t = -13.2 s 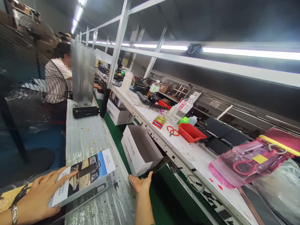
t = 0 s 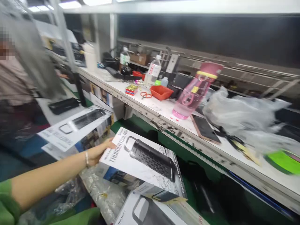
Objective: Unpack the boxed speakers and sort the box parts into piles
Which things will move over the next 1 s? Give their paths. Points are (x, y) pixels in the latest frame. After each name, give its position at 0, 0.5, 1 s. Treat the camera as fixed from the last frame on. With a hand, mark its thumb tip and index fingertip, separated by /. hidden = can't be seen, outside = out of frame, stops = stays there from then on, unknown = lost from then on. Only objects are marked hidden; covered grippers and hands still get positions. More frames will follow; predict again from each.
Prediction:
printed speaker box: (143, 166) (109, 144) (69, 118)
printed speaker box sleeve: (148, 214) (148, 214) (144, 223)

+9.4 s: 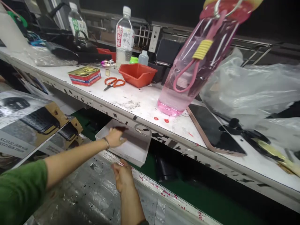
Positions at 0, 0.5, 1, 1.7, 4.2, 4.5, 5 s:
open white cardboard box: (127, 141) (150, 160) hidden hidden (114, 134) (115, 133) (114, 131)
left hand: (125, 145)/(127, 136) outside unknown

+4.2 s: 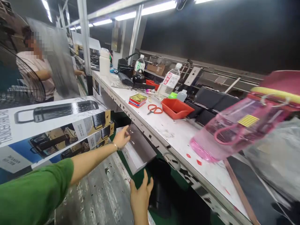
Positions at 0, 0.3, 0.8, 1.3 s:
printed speaker box: (54, 128) (54, 128) (54, 128) (69, 132)
open white cardboard box: (136, 149) (136, 148) (136, 146) (132, 139)
left hand: (129, 139)/(130, 129) (131, 131)/(130, 129) unknown
right hand: (134, 180)/(144, 172) (140, 166)/(137, 168) (142, 163)/(139, 165) (105, 152)/(114, 149)

